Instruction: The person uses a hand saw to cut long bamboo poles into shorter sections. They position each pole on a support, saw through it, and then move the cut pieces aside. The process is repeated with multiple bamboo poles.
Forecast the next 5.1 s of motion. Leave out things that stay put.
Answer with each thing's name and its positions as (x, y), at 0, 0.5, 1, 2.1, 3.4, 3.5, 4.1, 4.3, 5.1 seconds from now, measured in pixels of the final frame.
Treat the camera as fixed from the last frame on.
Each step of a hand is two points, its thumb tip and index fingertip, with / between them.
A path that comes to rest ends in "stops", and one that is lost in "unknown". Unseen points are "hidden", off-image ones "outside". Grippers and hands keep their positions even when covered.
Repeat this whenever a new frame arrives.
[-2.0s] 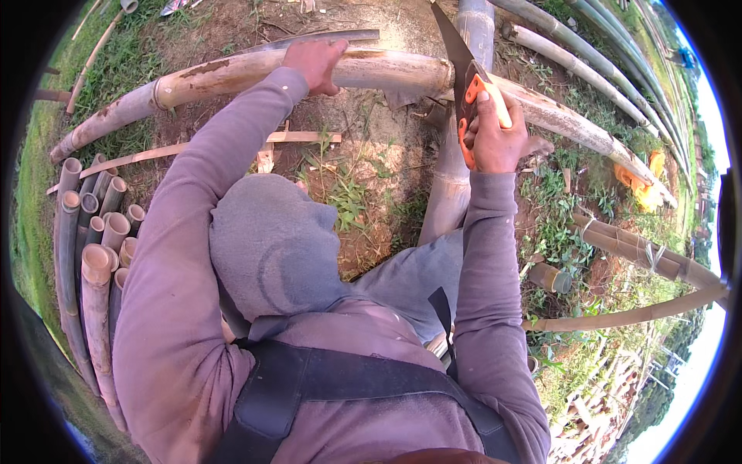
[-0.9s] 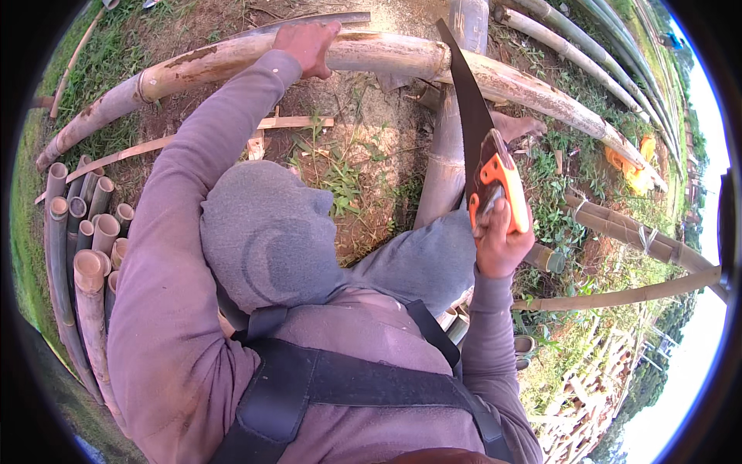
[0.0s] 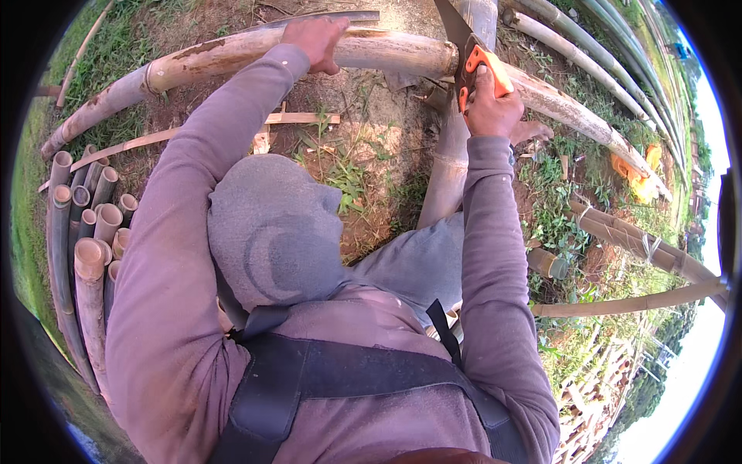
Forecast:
hand saw with orange handle: (470, 56) (469, 64) (466, 83) (468, 74) (466, 174) (468, 183) (467, 171) (464, 67) (457, 173)
thick bamboo section with brown patches: (230, 53) (231, 54) (232, 53) (235, 51) (218, 64) (220, 64) (225, 58) (232, 52) (225, 58)
long pale yellowish bamboo pole: (582, 119) (577, 120) (576, 117) (579, 122) (569, 103) (566, 104) (569, 107) (585, 122) (569, 105)
right hand: (478, 74)/(478, 82) (476, 91)/(475, 98) (469, 122)/(467, 129) (473, 106)/(473, 109) (472, 205)/(472, 206) (474, 226)/(474, 224) (472, 214)/(474, 212) (466, 98)/(466, 101) (457, 217)/(461, 213)

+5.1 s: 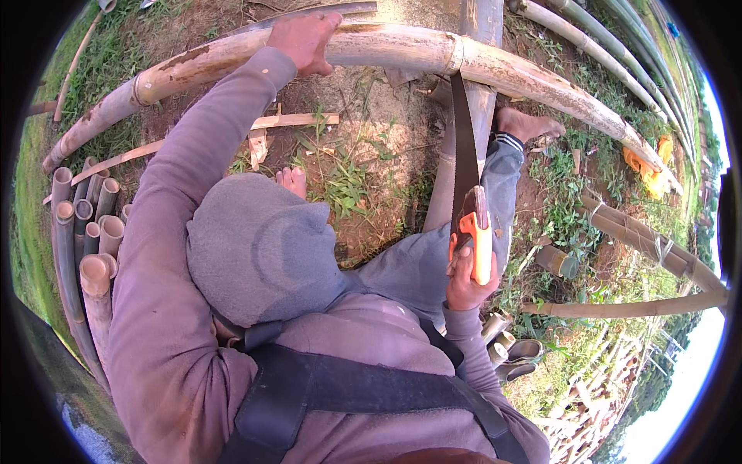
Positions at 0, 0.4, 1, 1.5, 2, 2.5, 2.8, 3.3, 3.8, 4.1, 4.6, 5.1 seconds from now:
hand saw with orange handle: (467, 180) (476, 182) (479, 183) (470, 178) (466, 177) (466, 154) (474, 68) (469, 88) (437, 170) (379, 173) stops
thick bamboo section with brown patches: (220, 58) (222, 59) (221, 59) (215, 60) (216, 61) (211, 61) (221, 52) (230, 54) (203, 91) (163, 111) (183, 101) (202, 69)
long pale yellowish bamboo pole: (589, 110) (595, 112) (590, 110) (584, 106) (585, 110) (592, 108) (598, 122) stops
left hand: (326, 67)/(334, 20) (322, 67)/(331, 19) (323, 69)/(330, 24) (320, 67)/(326, 31) (327, 63)/(331, 26) (323, 64)/(332, 18) (330, 63)/(341, 15) (329, 69)/(343, 22) (304, 107)/(317, 54) (291, 139)/(300, 76) (109, 125)/(135, 101) (149, 84)/(177, 66)
right hand: (466, 227)/(470, 223) (473, 240)/(480, 231) (481, 238)/(484, 227) (474, 233)/(477, 225) (469, 236)/(472, 234) (469, 208)/(472, 205) (468, 117)/(469, 118) (458, 136)/(459, 139) (408, 211)/(427, 201) (479, 137)/(473, 111) (579, 129)/(559, 106) (599, 123)/(582, 93)

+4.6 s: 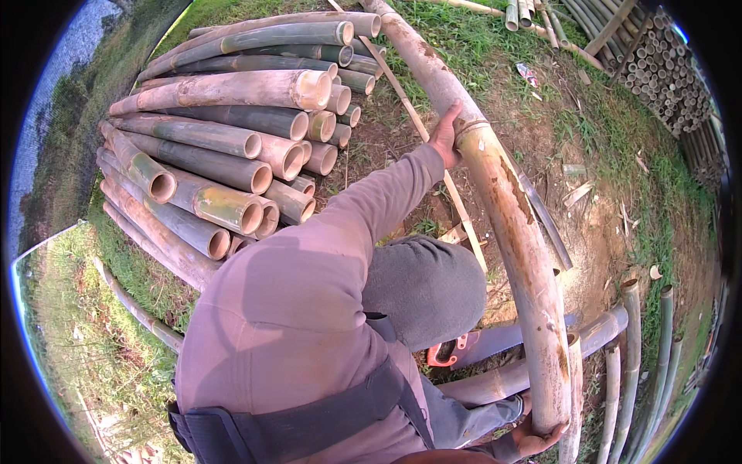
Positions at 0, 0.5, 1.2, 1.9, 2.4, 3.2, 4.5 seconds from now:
hand saw with orange handle: (487, 342) (487, 342) (487, 342) (504, 343) (496, 344) (488, 344) (488, 344)
thick bamboo section with brown patches: (496, 180) (511, 179) (381, 63) hidden hidden hidden outside
long pale yellowish bamboo pole: (573, 412) (573, 412) (573, 412) (573, 412) (575, 461) (624, 400) (558, 262)
left hand: (462, 101)/(472, 115) (503, 143)/(507, 152) (314, 33)/(322, 34) (497, 192)/(502, 184) (555, 350)/(569, 318) (613, 144)/(603, 143) (425, 35)/(441, 53)
right hand: (565, 428)/(567, 411) (573, 437)/(584, 417) (625, 256)/(617, 256) (472, 343)/(473, 341) (466, 350)/(464, 346) (526, 391)/(522, 378) (584, 384)/(580, 363)

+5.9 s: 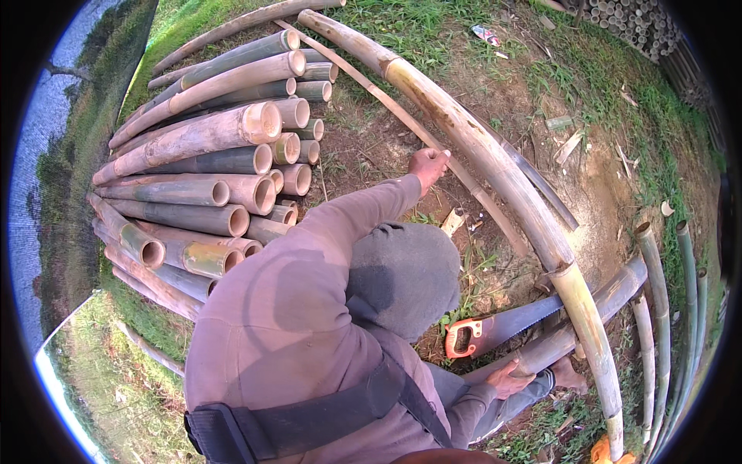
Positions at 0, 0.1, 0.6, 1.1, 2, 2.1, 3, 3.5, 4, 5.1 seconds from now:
thin pale bamboo strip: (423, 133) (422, 137) (474, 166) (463, 159) (464, 121) (447, 135) (490, 156) (483, 173) (480, 173) (512, 221)
left hand: (446, 153)/(445, 158) (436, 157)/(436, 163) (428, 154)/(424, 157) (431, 144)/(422, 145) (472, 111)/(496, 133) (425, 105)/(453, 120) (515, 181)/(528, 183) (515, 205)/(526, 206) (509, 203)/(520, 203) (483, 202)/(509, 199)
right hand: (519, 359)/(537, 372) (520, 356)/(537, 373) (515, 358)/(536, 374) (516, 356)/(538, 370) (602, 295)/(621, 280) (589, 307)/(610, 293) (612, 376)/(625, 371) (603, 379)/(616, 374) (597, 376)/(610, 371) (590, 360)/(607, 351)

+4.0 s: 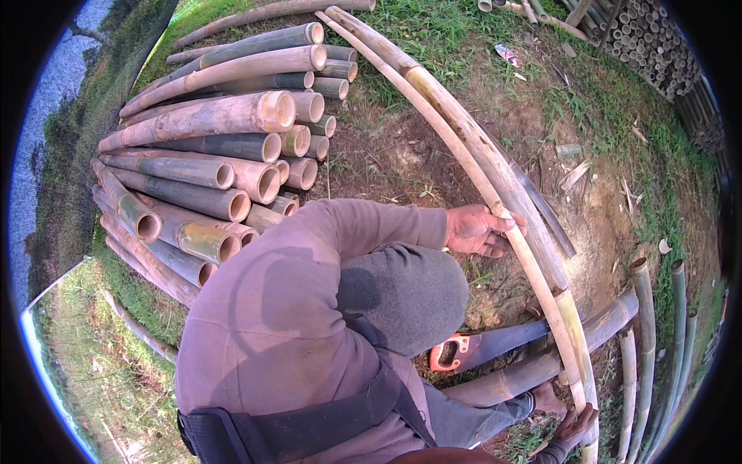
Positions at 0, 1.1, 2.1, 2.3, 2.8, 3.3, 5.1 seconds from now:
hand saw with orange handle: (486, 346) (486, 346) (476, 341) (473, 340) (473, 332) (478, 346) (484, 348)
thin pale bamboo strip: (487, 191) (517, 247) (509, 225) (510, 229) (513, 233) (505, 223) (520, 322)
left hand: (513, 224)/(524, 226) (487, 220)/(512, 221) (498, 219)/(513, 219) (494, 218)/(513, 218) (492, 214)/(515, 216) (500, 226)/(517, 226) (413, 201)/(461, 175)
right hand: (576, 407)/(589, 403) (570, 389)/(588, 383) (422, 351)/(432, 348) (425, 345)/(430, 344) (419, 335)/(419, 335) (424, 347)/(433, 349) (562, 400)/(559, 383)

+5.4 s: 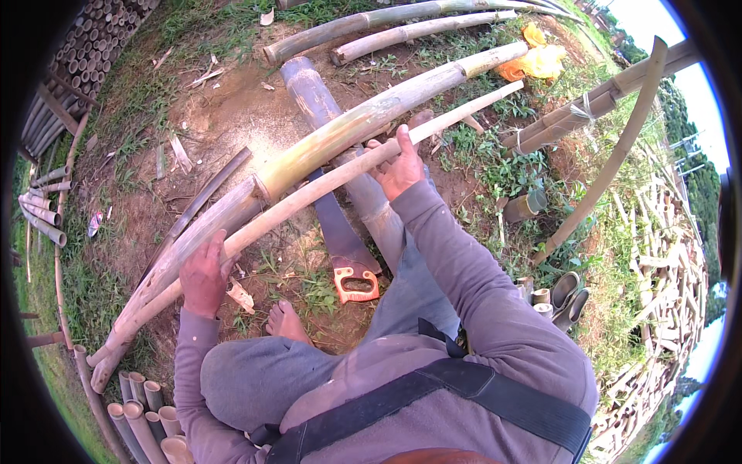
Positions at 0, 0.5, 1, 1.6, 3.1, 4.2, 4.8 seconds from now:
thin pale bamboo strip: (290, 206) (300, 199) (298, 184) (286, 181) (248, 201) (208, 295) (189, 301)
left hand: (231, 259)/(220, 235) (223, 272)/(201, 232) (242, 242)/(233, 222) (253, 217)/(246, 196) (262, 206)/(254, 191) (170, 326)/(171, 317) (138, 351)/(140, 344)
right hand: (406, 126)/(385, 138) (418, 117)/(409, 118) (421, 93)/(415, 95) (427, 81)/(425, 83) (431, 78)/(433, 92) (289, 207)/(274, 212) (337, 171)/(323, 171)

